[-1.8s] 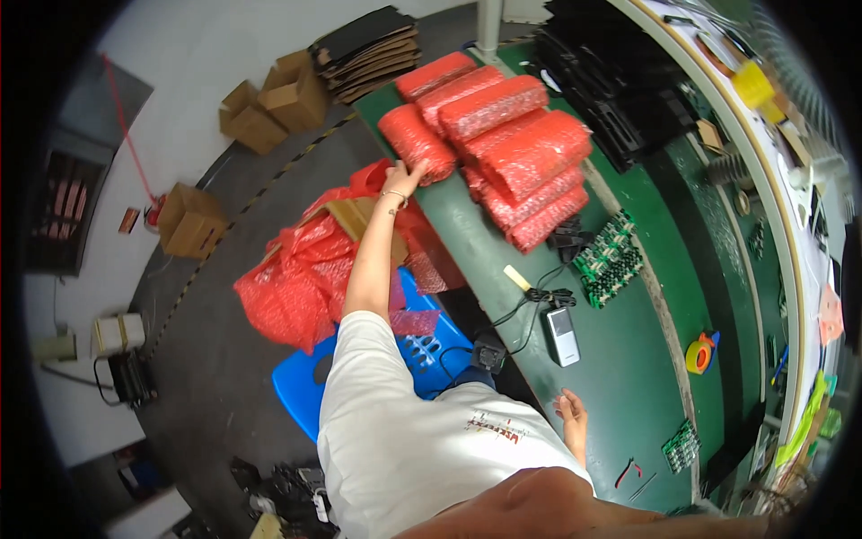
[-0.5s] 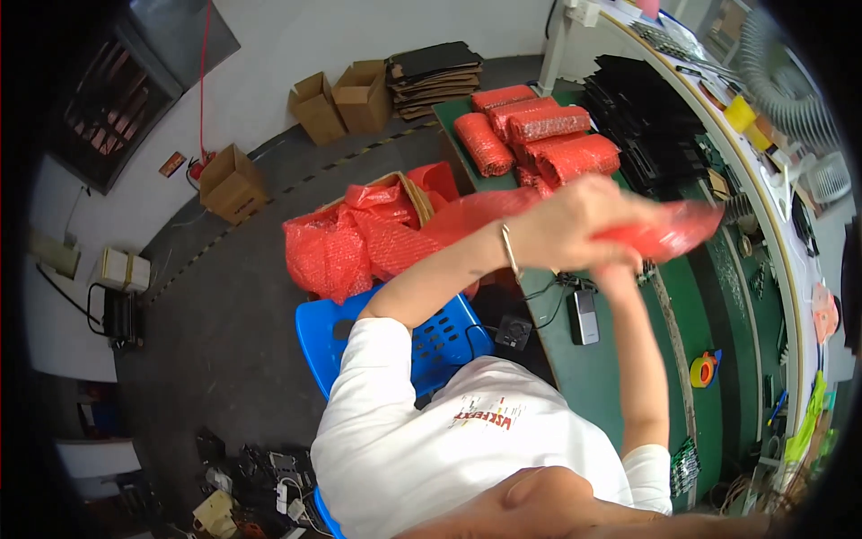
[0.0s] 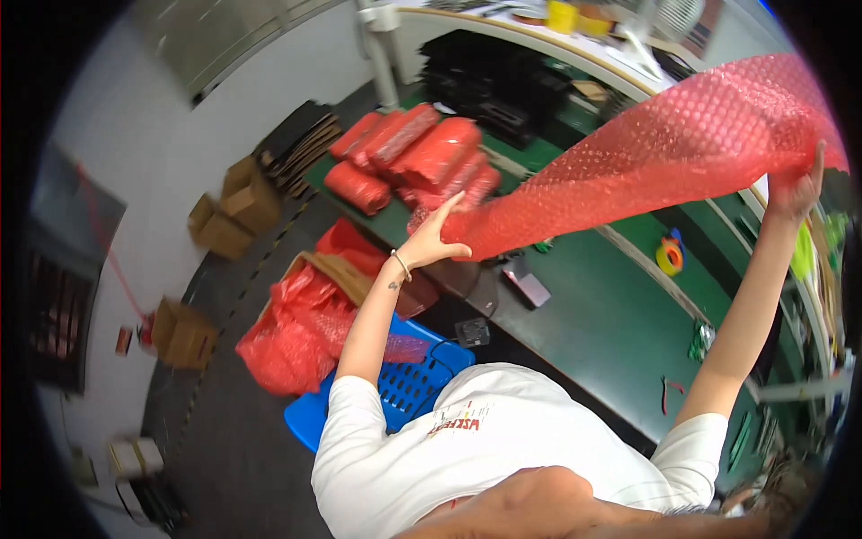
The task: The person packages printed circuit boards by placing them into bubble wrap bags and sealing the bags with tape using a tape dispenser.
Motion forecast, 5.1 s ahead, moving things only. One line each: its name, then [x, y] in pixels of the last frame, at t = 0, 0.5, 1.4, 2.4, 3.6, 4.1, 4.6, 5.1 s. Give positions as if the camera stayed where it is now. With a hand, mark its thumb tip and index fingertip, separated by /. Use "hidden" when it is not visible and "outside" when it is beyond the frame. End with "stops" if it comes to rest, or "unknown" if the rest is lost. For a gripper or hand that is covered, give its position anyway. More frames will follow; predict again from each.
long red bubble wrap strip: [646, 155] [748, 343] [697, 390] [660, 348] [630, 330] [644, 325] [646, 331] [644, 334]
green circuit board: hidden hidden hidden hidden [510, 191] [543, 180] [621, 331] [615, 321]
left hand: [468, 256]/[461, 195] [567, 328]/[574, 311] [490, 415]/[489, 412] [570, 398]/[568, 385] [513, 211]/[492, 191] [537, 197]/[528, 171] [602, 332]/[620, 321] [606, 353]/[620, 330]
right hand: [816, 153]/[806, 124] [836, 376]/[839, 358] [783, 338]/[776, 333] [657, 301]/[682, 288] [605, 345]/[611, 331] [621, 348]/[623, 338] [630, 342]/[641, 327] [623, 342]/[631, 325]

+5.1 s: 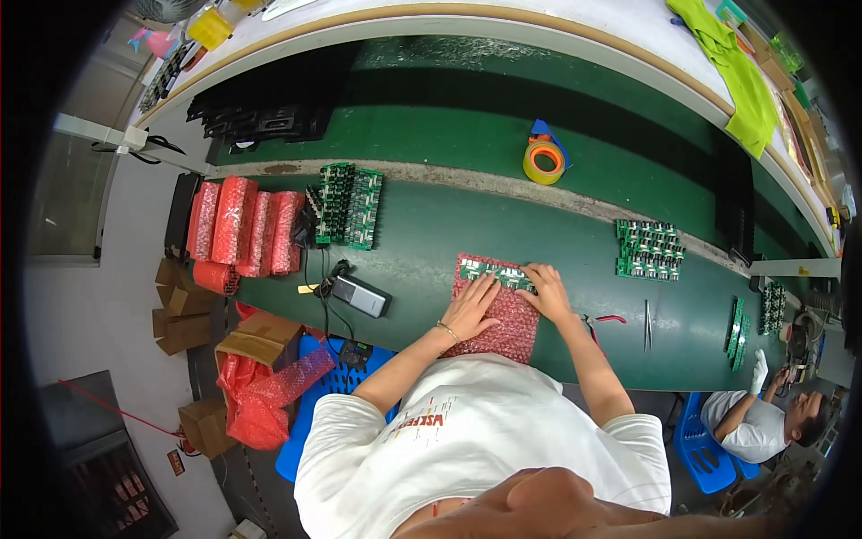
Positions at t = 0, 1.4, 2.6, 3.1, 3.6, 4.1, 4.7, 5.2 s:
stack of green circuit boards: [364, 208] [364, 208] [444, 222] [493, 248] [502, 251] [505, 250] [516, 252] [495, 257]
green circuit board: hidden hidden hidden hidden hidden hidden [488, 245] [461, 297]
left hand: [496, 317]/[502, 286] [464, 308]/[465, 286] [442, 251]/[437, 233] [492, 289]/[489, 263] [495, 289]/[495, 266] [498, 293]/[497, 268] [499, 293]/[499, 269] [499, 297]/[496, 276]
right hand: [519, 291]/[522, 267] [492, 312]/[495, 284] [479, 259]/[483, 235] [492, 248]/[511, 217] [510, 253]/[533, 221] [490, 260]/[528, 217] [493, 260]/[535, 219] [481, 263]/[510, 221]

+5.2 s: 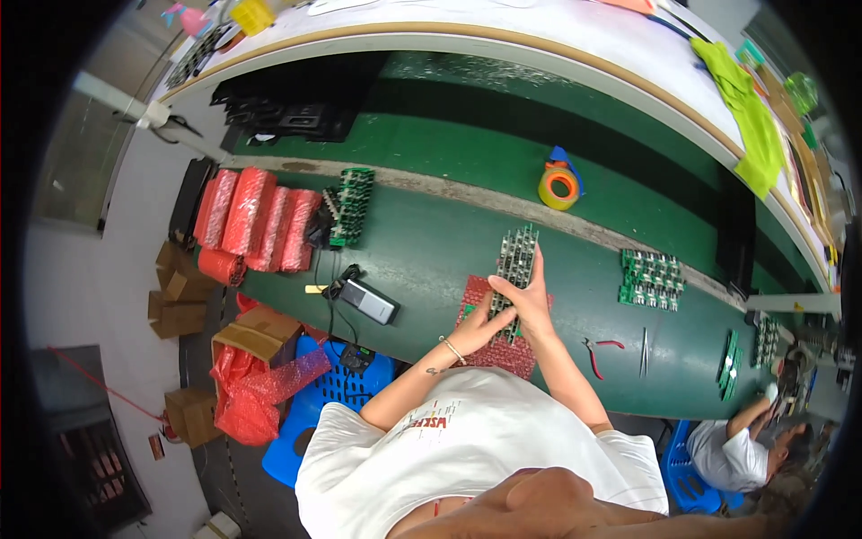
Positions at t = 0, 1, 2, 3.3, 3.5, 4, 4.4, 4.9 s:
stack of green circuit boards: [513, 276] [533, 284] [533, 289] [527, 239] [507, 216] [500, 198] stops
stack of green circuit boards: [350, 208] [353, 205] [351, 205] [442, 211] [474, 232] [495, 221] [489, 234] [489, 234]
green circuit board: [471, 311] [498, 322] [498, 322] [498, 322] [498, 322] [498, 322] [510, 324] hidden
left hand: [512, 314]/[510, 295] [345, 183]/[327, 183] [353, 193]/[332, 185] [447, 198]/[440, 189] [475, 209]/[461, 212] [487, 204]/[475, 217] [484, 324]/[488, 306] [487, 348]/[496, 336]
right hand: [499, 280]/[529, 243] [524, 278]/[537, 259] [528, 279]/[537, 265] [516, 233]/[533, 206] [494, 213]/[504, 184] [505, 209]/[514, 185] [525, 293]/[526, 284] [513, 337]/[513, 331]

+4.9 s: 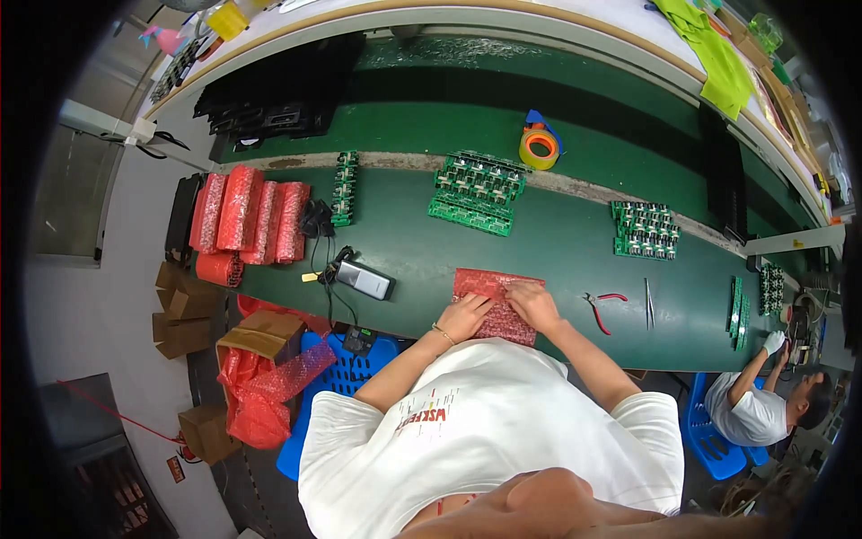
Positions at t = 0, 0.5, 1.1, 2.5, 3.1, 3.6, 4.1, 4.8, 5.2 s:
green circuit board: [469, 220] [469, 220] [497, 248] [490, 276] hidden hidden hidden hidden hidden
green circuit board: hidden hidden [468, 219] [468, 219] [466, 217] [493, 291] [498, 296] hidden hidden
left hand: [486, 316]/[493, 302] [491, 329]/[490, 296] [491, 327]/[490, 296] [490, 314]/[496, 287] [484, 329]/[494, 305] [484, 333]/[493, 311] [495, 338]/[497, 307] [493, 329]/[496, 305] [487, 328]/[490, 297]
right hand: [511, 301]/[510, 294] [502, 250]/[503, 236] [529, 250]/[525, 244] [518, 287]/[509, 274] [489, 237]/[489, 212] [519, 312]/[511, 286] [511, 298]/[507, 277] [502, 294]/[504, 284] [488, 240]/[489, 228]

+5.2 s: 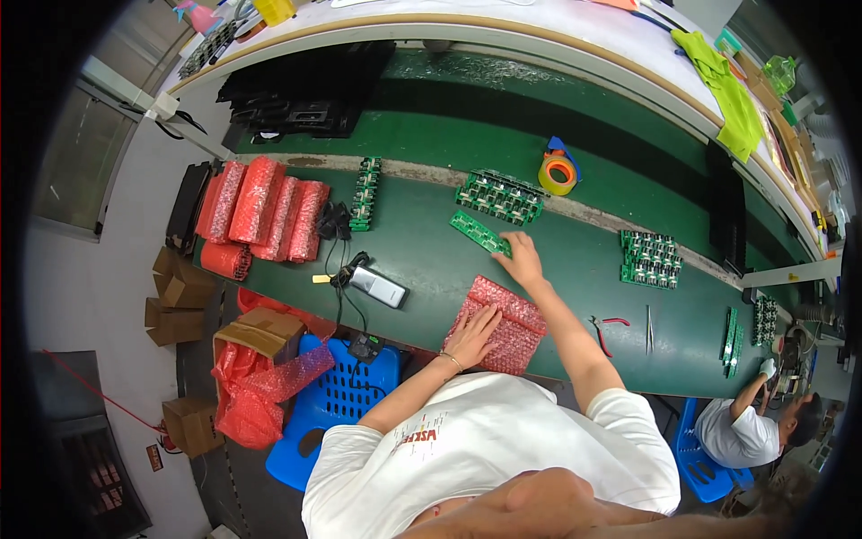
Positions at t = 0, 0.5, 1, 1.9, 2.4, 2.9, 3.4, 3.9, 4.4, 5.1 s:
green circuit board: [481, 234] [508, 301] [504, 314] hidden hidden hidden hidden hidden hidden hidden
green circuit board: hidden [493, 207] [493, 207] [493, 207] [503, 230] [502, 293] [489, 305] hidden hidden hidden
green circuit board: hidden hidden hidden hidden hidden [499, 216] [499, 216] [499, 216] [499, 213] [550, 254]
left hand: [493, 343]/[499, 313] [498, 341]/[505, 313] [497, 347]/[498, 317] [498, 333]/[496, 298] [496, 329]/[497, 297] [501, 328]/[504, 299] [497, 340]/[496, 311] [491, 325]/[497, 298] [493, 320]/[505, 288] [495, 296]/[507, 262]
right hand: [501, 258]/[502, 246] [525, 321]/[525, 297] [519, 318]/[517, 298] [510, 262]/[509, 255] [518, 256]/[522, 233] [520, 316]/[523, 289] [513, 311]/[515, 286] [508, 313]/[507, 296] [512, 230]/[511, 216] [568, 267]/[569, 257]

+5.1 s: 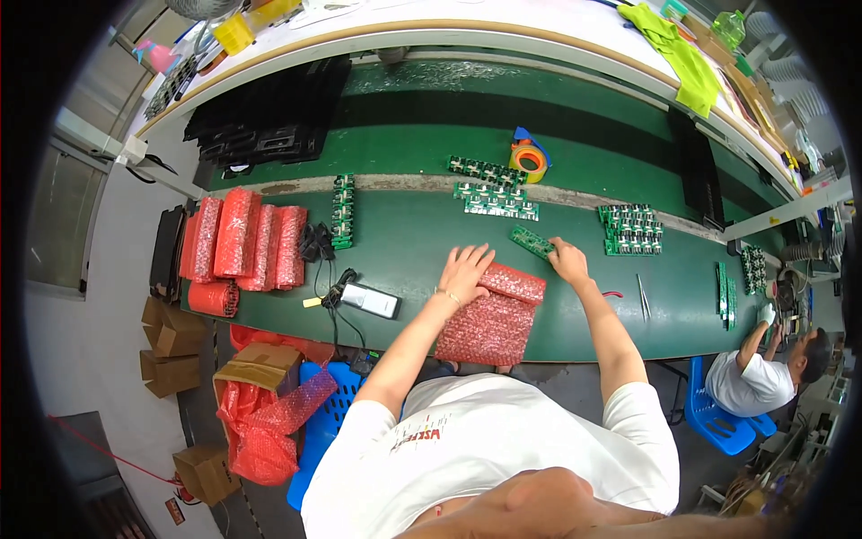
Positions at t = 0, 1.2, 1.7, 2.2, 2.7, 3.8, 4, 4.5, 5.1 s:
long red bubble wrap strip: [492, 315] [495, 314] [495, 312] [485, 300] [494, 304] [488, 312] [486, 314] [488, 314] [487, 294]
green circuit board: [533, 243] [502, 277] [501, 288] hidden hidden hidden hidden hidden hidden
green circuit board: [501, 209] [501, 209] [501, 209] [501, 209] [502, 207] [493, 264] [489, 265] [498, 274] [494, 252]
right hand: [553, 252]/[552, 243] [510, 278]/[506, 265] [508, 287]/[503, 261] [499, 274]/[496, 250] [511, 227]/[509, 217] [512, 260]/[504, 256] [512, 262]/[505, 257] [510, 268]/[499, 255] [515, 258]/[506, 225]

